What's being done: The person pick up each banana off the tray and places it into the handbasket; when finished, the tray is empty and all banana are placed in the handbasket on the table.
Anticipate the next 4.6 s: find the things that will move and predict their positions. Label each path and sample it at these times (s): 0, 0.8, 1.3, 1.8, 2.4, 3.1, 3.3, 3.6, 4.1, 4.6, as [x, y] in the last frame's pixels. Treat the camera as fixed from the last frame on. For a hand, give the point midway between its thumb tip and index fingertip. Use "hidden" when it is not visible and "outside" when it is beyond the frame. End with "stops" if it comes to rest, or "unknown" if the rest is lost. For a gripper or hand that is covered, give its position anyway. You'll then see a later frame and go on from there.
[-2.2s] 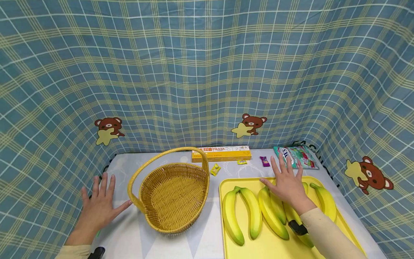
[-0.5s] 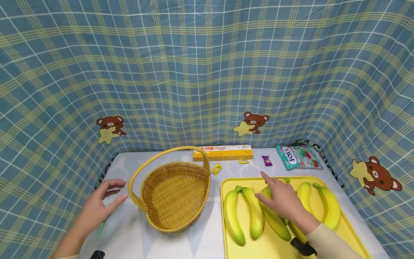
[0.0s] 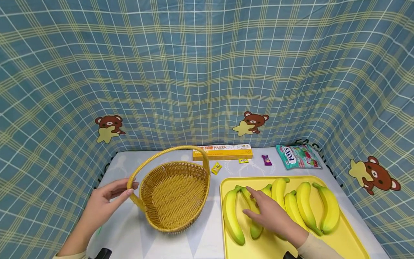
yellow banana: [230, 215] [229, 213] [229, 213] [230, 204] [210, 197] [173, 193] [167, 198] [160, 201] [158, 204] [158, 205]
right hand: [243, 200] [225, 211] [225, 211] [226, 204] [208, 197] [171, 192] [163, 197] [155, 201] stops

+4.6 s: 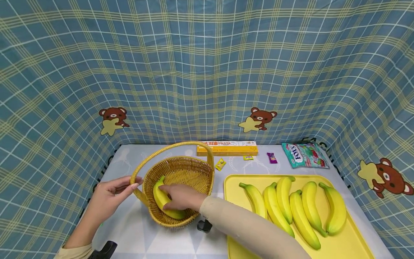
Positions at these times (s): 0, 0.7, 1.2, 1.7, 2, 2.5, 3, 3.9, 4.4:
yellow banana: [274, 210] [274, 210] [274, 210] [274, 210] [274, 210] [273, 212] [268, 210] [270, 209] [259, 206]
right hand: [159, 199] [174, 193] [204, 195] [239, 198] [259, 199] [267, 203] [263, 206] [263, 203] [252, 198]

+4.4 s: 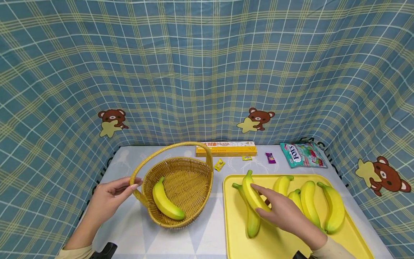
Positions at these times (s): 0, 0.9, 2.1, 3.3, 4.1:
yellow banana: [254, 199] [201, 188] [172, 193] stops
right hand: [251, 198] [202, 190] [169, 192] [172, 190] [195, 188]

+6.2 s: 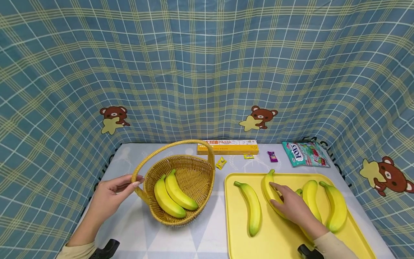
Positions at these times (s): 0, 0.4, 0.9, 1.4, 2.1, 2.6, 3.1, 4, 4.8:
yellow banana: [271, 195] [272, 196] [266, 192] [241, 196] [199, 184] [185, 181] [183, 182] stops
right hand: [269, 193] [269, 194] [263, 191] [239, 195] [196, 182] [181, 178] stops

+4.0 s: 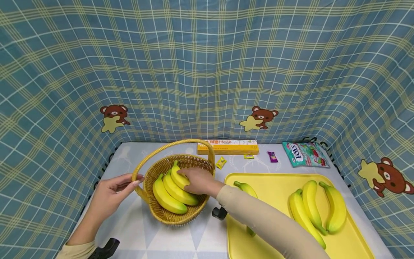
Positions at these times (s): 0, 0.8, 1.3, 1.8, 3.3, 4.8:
right hand: [179, 180] [179, 180] [180, 178] [180, 180] [183, 182] [249, 191]

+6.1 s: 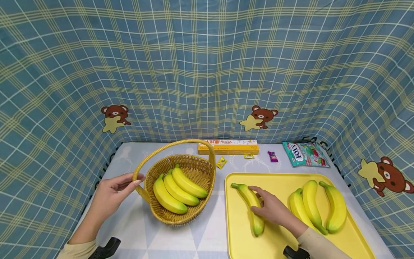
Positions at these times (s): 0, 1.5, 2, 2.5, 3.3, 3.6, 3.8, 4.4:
yellow banana: [254, 204] [205, 177] [194, 170] stops
right hand: [248, 199] [199, 171] [187, 166] [191, 171] [193, 174] [194, 175] [198, 178] [254, 188]

